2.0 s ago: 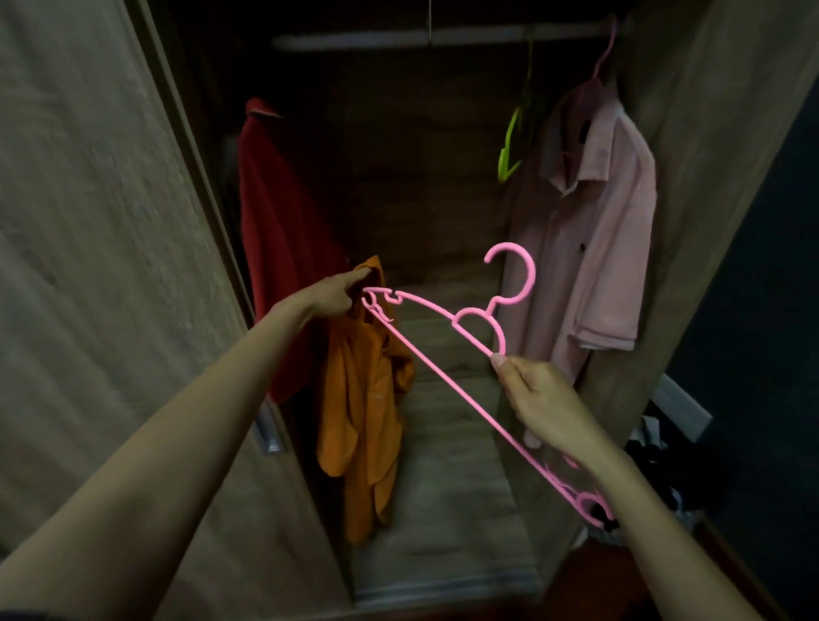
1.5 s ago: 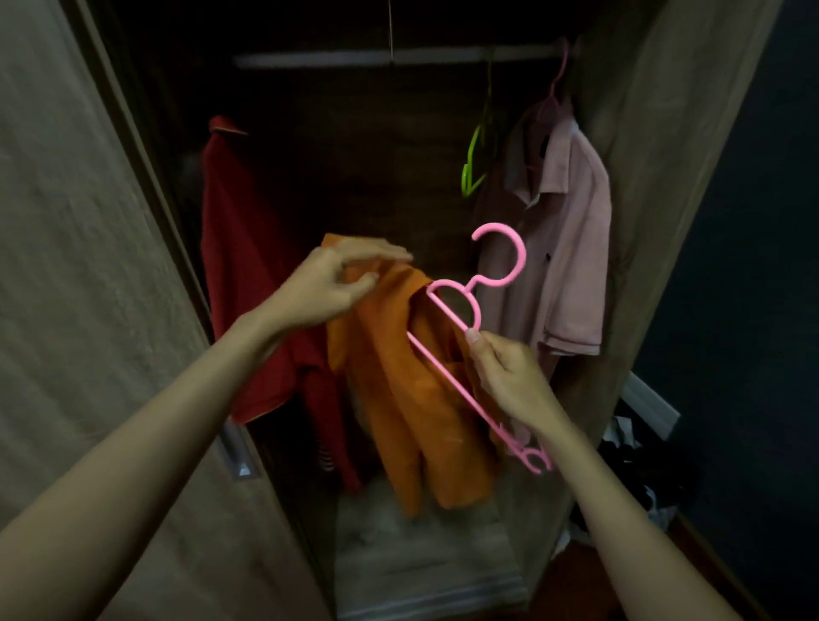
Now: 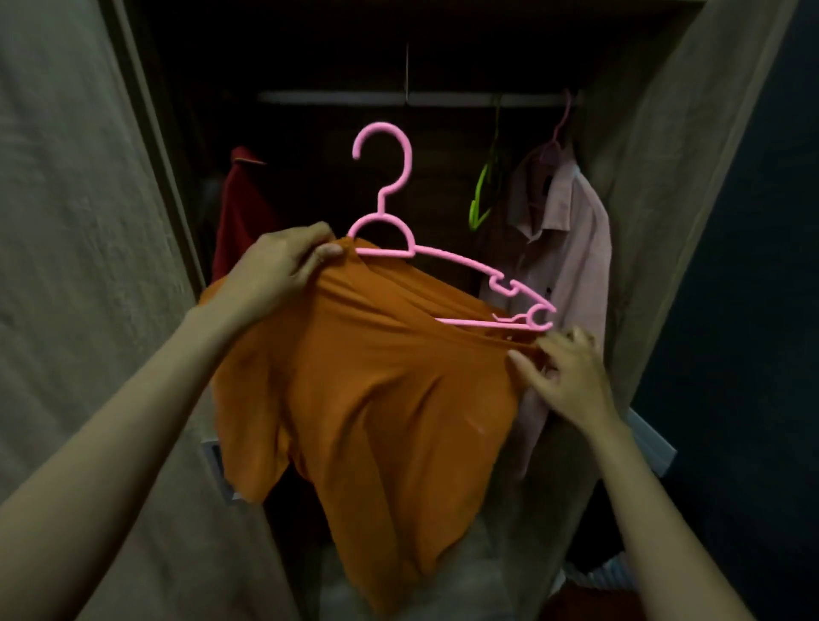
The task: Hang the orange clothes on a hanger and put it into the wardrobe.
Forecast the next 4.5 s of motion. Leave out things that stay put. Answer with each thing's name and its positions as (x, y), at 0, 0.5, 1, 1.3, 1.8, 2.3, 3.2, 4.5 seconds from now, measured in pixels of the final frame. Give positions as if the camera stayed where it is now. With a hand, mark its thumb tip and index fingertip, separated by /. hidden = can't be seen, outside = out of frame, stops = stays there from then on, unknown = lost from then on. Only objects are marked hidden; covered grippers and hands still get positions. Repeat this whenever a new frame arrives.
orange T-shirt: (377, 410) (421, 428) (406, 438) (394, 426) (400, 426) (405, 427) (445, 440) (366, 335)
pink plastic hanger: (381, 252) (399, 271) (377, 253) (366, 250) (383, 268) (400, 287) (457, 269) (381, 196)
left hand: (339, 247)/(331, 258) (358, 271)/(354, 256) (336, 258)/(335, 246) (325, 256)/(324, 248) unknown
right hand: (516, 352)/(519, 351) (566, 291)/(560, 318) (577, 291)/(578, 316) (566, 306)/(583, 310) unknown

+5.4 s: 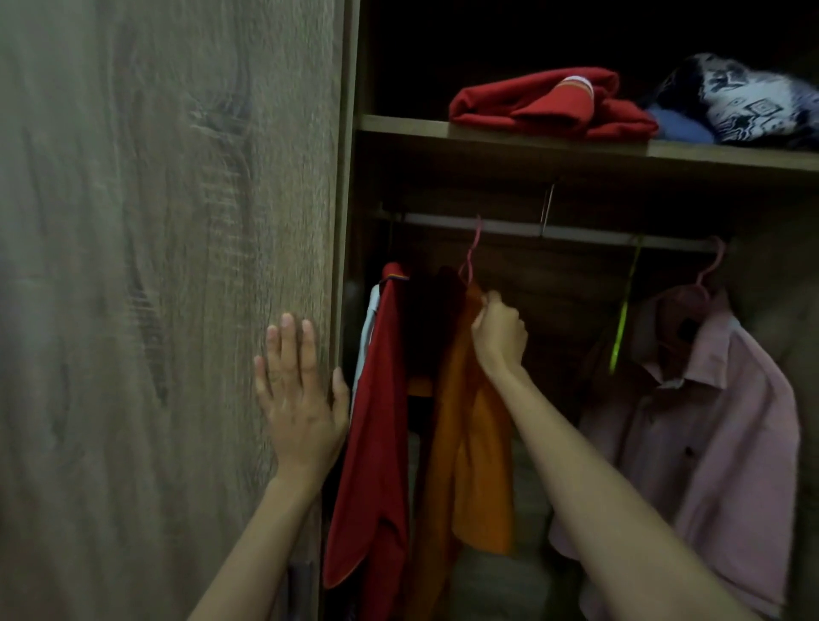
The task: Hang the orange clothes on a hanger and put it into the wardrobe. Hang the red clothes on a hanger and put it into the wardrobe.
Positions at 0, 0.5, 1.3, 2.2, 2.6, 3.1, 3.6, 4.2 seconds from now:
orange T-shirt: (467, 442) (479, 459) (617, 511) stops
red polo shirt: (550, 106) (550, 106) (536, 112) outside (574, 395) (546, 551) (563, 589) outside
left hand: (335, 367)/(298, 322) (341, 383)/(308, 330) (512, 65)/(490, 66) outside (608, 381)/(608, 332) (568, 490)/(566, 436) (609, 530)/(589, 516) (561, 459)/(536, 500)
right hand: (489, 303)/(485, 304) (500, 360)/(515, 332) (592, 76)/(597, 78) outside (679, 328)/(647, 350) (612, 439)/(606, 477) (599, 465)/(609, 499) (633, 503)/(581, 487)

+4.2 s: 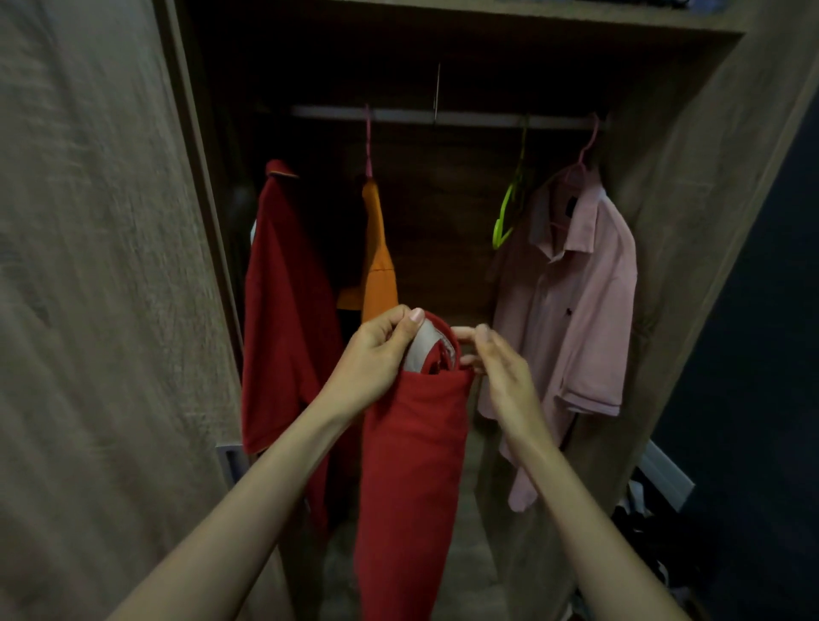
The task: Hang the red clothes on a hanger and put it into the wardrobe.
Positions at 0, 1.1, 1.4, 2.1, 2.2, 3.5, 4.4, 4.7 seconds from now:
red polo shirt: (412, 461) (449, 448) (452, 437) (398, 373) (396, 371) (423, 403) (525, 439) (522, 414)
green plastic hanger: (504, 211) (504, 211) (504, 211) (512, 191) (514, 192) (568, 275) (597, 277) (600, 242)
left hand: (423, 307)/(412, 347) (365, 362)/(367, 363) (390, 311)/(405, 334) (420, 207)/(413, 247) (414, 202)/(406, 243) (434, 238)/(433, 266) (570, 225)/(548, 236) (568, 196)/(541, 201)
right hand: (480, 332)/(449, 332) (565, 292)/(541, 294) (582, 302)/(556, 316) (497, 189)/(508, 202) (501, 198)/(494, 204) (634, 342)/(601, 326) (684, 321)/(658, 314) (676, 362)/(667, 334)

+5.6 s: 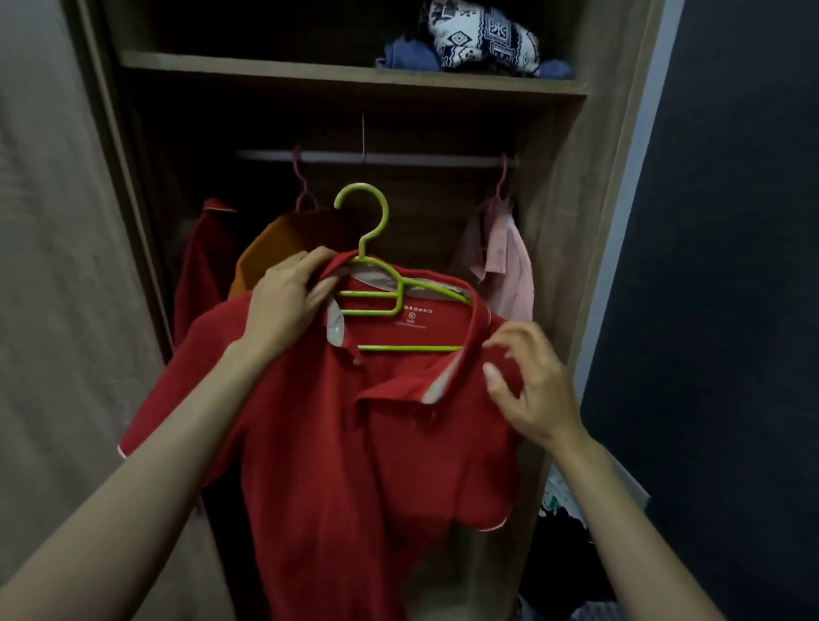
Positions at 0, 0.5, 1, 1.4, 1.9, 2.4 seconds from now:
red polo shirt: (352, 435) (376, 462) (463, 445) (450, 421) (372, 338) (381, 333)
green plastic hanger: (374, 294) (387, 314) (468, 294) (429, 300) (388, 198) (383, 197)
left hand: (339, 274)/(338, 262) (360, 277)/(365, 273) (344, 284)/(352, 262) (205, 275)/(179, 237) (149, 275)/(100, 235) (150, 274)/(99, 233)
right hand: (486, 362)/(488, 345) (446, 310)/(460, 324) (538, 281)/(544, 299) (474, 295)/(487, 327) (402, 215)/(397, 232) (396, 217)/(393, 228)

